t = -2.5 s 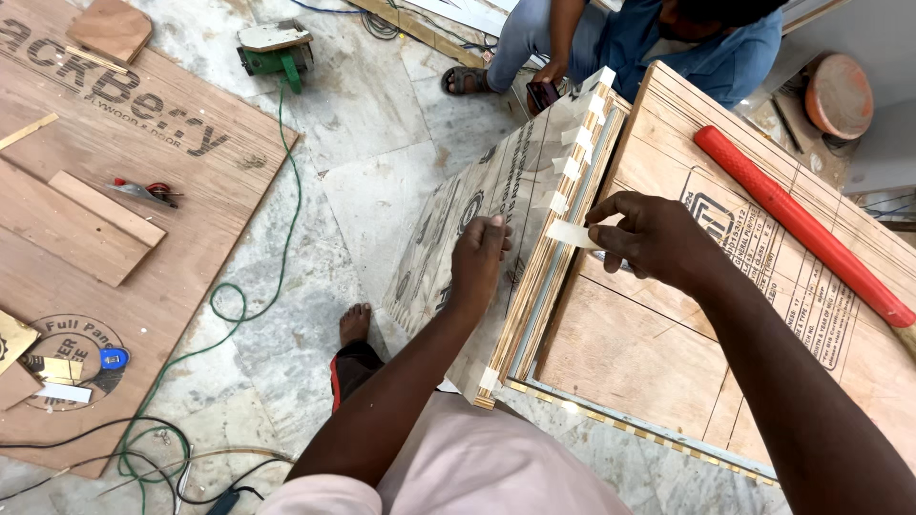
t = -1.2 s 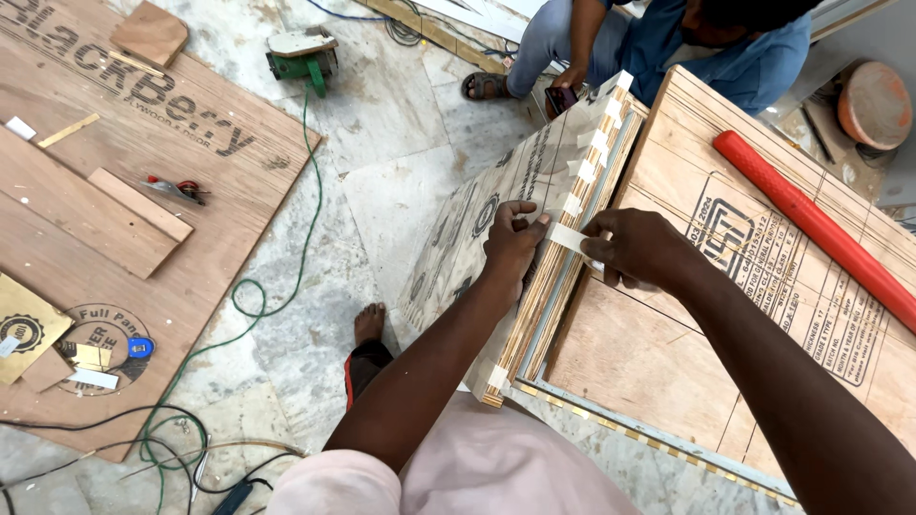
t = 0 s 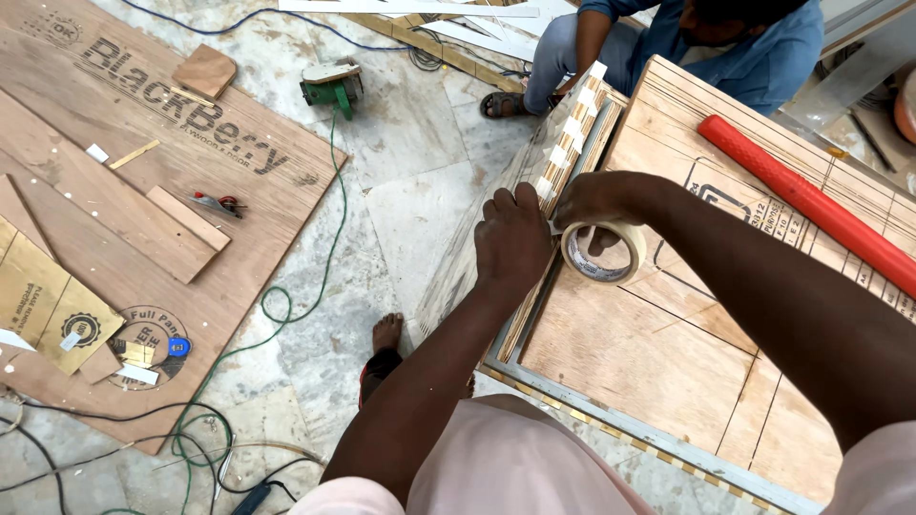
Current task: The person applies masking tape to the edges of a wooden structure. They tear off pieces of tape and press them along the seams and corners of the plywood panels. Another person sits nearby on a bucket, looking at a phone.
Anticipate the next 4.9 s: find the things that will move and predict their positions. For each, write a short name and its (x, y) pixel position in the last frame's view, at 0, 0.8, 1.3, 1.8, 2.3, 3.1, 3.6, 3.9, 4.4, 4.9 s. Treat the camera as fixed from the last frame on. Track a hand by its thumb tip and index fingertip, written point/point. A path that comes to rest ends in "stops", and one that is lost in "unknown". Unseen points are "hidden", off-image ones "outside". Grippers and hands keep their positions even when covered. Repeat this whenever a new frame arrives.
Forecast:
roll of masking tape: (603, 250) (575, 275) (573, 305) (582, 289) (582, 284) (578, 317) (545, 333) (566, 316) (567, 302) (568, 303)
left hand: (535, 218)/(522, 207) (537, 218)/(521, 205) (512, 216)/(510, 213) (509, 195)/(508, 197) (529, 207)/(499, 189) (537, 262)/(521, 254) (527, 301)/(522, 295) (514, 281)/(513, 284) (508, 267)/(507, 273) (506, 268)/(503, 274)
right hand: (559, 224)/(561, 230) (553, 230)/(553, 234) (605, 261)/(597, 271) (619, 251)/(609, 257) (619, 245)/(609, 253) (600, 291)/(594, 268) (523, 339)/(528, 304) (542, 313)/(555, 275) (533, 288)/(539, 280) (534, 291)/(538, 285)

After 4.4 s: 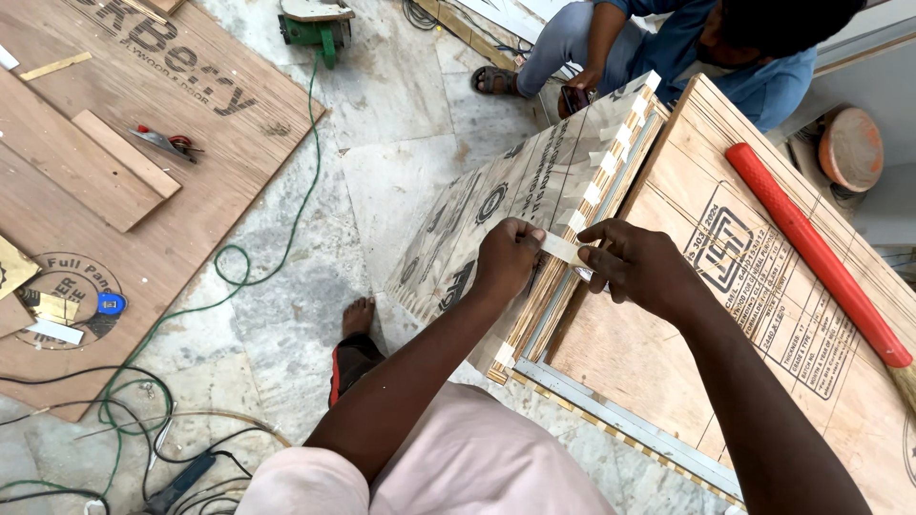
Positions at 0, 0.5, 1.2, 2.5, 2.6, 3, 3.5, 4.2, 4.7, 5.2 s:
roll of masking tape: (603, 272) (602, 272) (621, 291) (590, 241) (594, 242) (594, 244) (595, 295) (618, 306) (601, 287) (565, 300)
left hand: (542, 232)/(537, 238) (540, 232)/(533, 238) (553, 210)/(537, 214) (551, 204)/(544, 199) (554, 202)/(547, 199) (557, 201)/(547, 192) (562, 200)/(549, 187) (544, 196)/(526, 179) (582, 281)/(566, 235) (527, 247)/(520, 251)
right hand: (583, 252)/(582, 246) (581, 255)/(580, 251) (589, 251)/(582, 265) (563, 208)/(558, 217) (569, 227)/(555, 218) (564, 207)/(557, 216) (559, 259)/(561, 266) (629, 278)/(616, 258) (588, 305)/(596, 257) (544, 317)/(570, 250)

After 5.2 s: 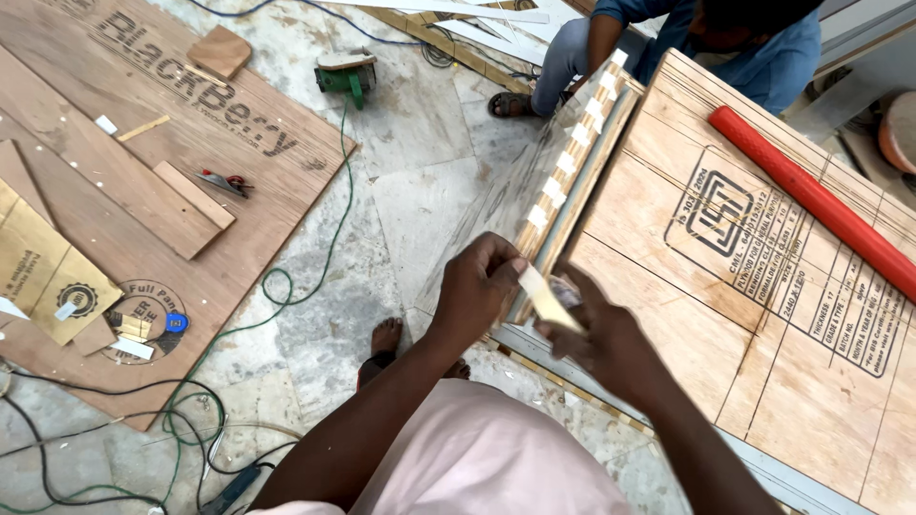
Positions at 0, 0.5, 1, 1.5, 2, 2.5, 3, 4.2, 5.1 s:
roll of masking tape: (563, 312) (568, 297) (575, 294) (578, 296) (587, 308) (586, 303) (588, 289) (567, 302) (602, 350)
left hand: (519, 264)/(514, 269) (503, 250)/(505, 256) (509, 258)/(512, 263) (508, 256)/(507, 263) (513, 242)/(505, 237) (533, 253)/(500, 234) (530, 253)/(508, 235) (528, 245)/(507, 238) (510, 236)/(493, 237)
right hand: (542, 330)/(562, 264) (537, 279)/(546, 274) (542, 273)/(548, 277) (544, 274)/(547, 278) (550, 276)/(557, 294) (546, 270)/(550, 288) (541, 261)/(548, 278) (533, 259)/(537, 261) (618, 305)/(609, 299)

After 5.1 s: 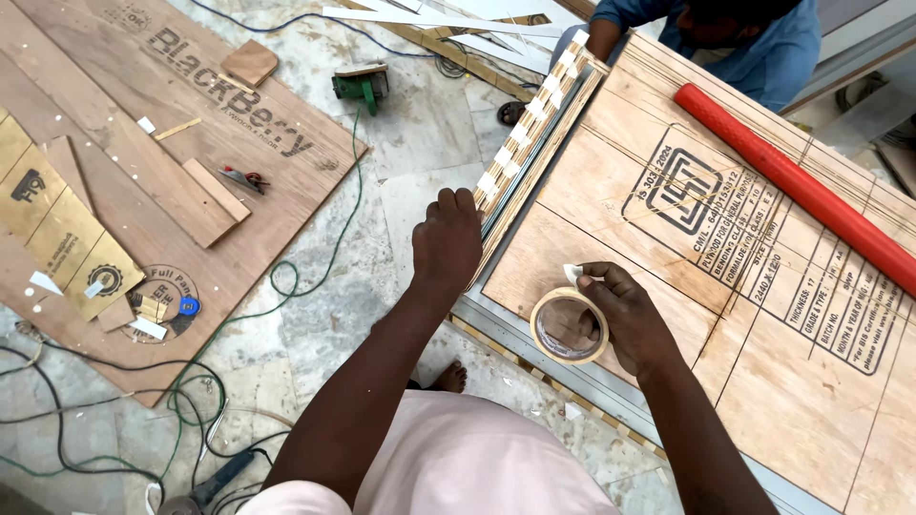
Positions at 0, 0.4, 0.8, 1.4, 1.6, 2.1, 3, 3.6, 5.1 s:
roll of masking tape: (568, 326) (561, 320) (512, 311) (530, 301) (546, 299) (547, 295) (554, 309) (553, 301) (550, 284)
left hand: (480, 211)/(462, 211) (477, 253)/(465, 216) (501, 295)/(495, 279) (487, 257)/(482, 263) (487, 252)/(486, 259) (490, 254)/(490, 262) (483, 255)/(483, 254) (495, 246)/(467, 243) (491, 243)/(482, 238)
right hand: (584, 281)/(577, 276) (578, 284)/(571, 269) (489, 317)/(498, 296) (504, 287)/(520, 266) (506, 271)/(517, 267) (508, 268)/(516, 271) (514, 278)/(520, 290) (518, 266)/(518, 284) (515, 253)/(525, 253)

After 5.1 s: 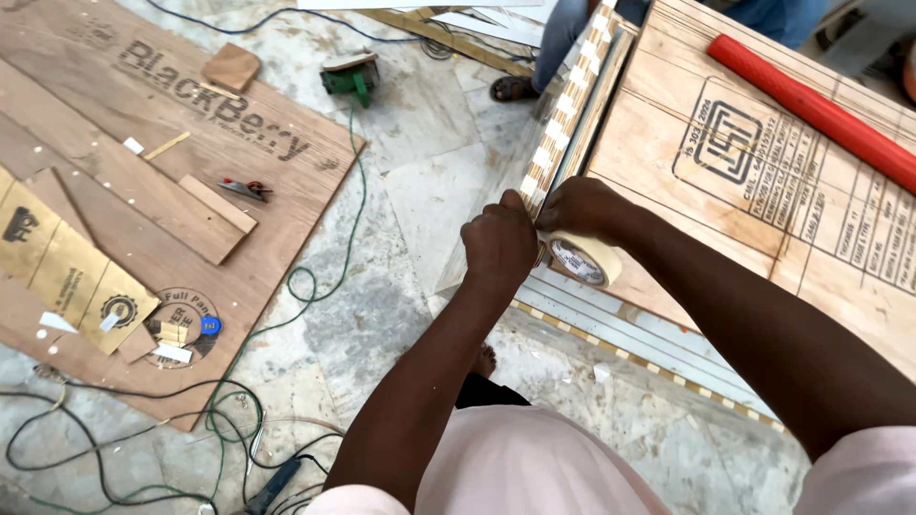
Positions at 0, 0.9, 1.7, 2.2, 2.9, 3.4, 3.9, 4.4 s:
roll of masking tape: (582, 259) (604, 374) (618, 372) (624, 337) (596, 309) (555, 313) (555, 308) (546, 261)
left hand: (516, 221)/(506, 216) (510, 226)/(498, 210) (539, 181)/(510, 164) (500, 137)/(518, 156) (494, 184)/(498, 191) (495, 236)/(503, 210) (481, 216)/(484, 210) (457, 224)/(462, 232)
right hand: (542, 229)/(553, 229) (589, 328)/(585, 334) (609, 329)/(600, 339) (631, 319)/(617, 301) (591, 288)/(583, 274) (559, 283)/(552, 280) (532, 280)/(537, 283) (507, 234)/(522, 250)

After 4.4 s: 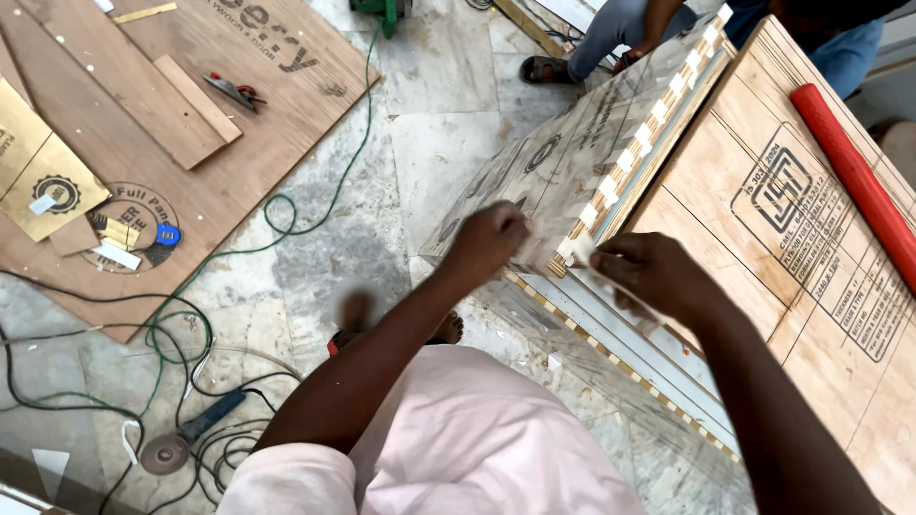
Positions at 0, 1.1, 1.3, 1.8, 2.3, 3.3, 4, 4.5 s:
roll of masking tape: (627, 293) (599, 262) (597, 262) (595, 258) (607, 274) (596, 300) (579, 283) (562, 295)
left hand: (528, 226)/(525, 233) (538, 237)/(532, 248) (538, 236)/(529, 248) (533, 233)/(526, 245) (541, 236)/(526, 237) (553, 243)/(543, 246) (576, 260)/(556, 232) (575, 256)/(560, 234)
right hand: (594, 257)/(596, 272) (563, 237)/(571, 234) (560, 237)/(570, 235) (549, 234)/(561, 233) (574, 247)/(580, 252) (586, 273)/(581, 273) (577, 259)/(564, 257) (570, 254)/(554, 253)

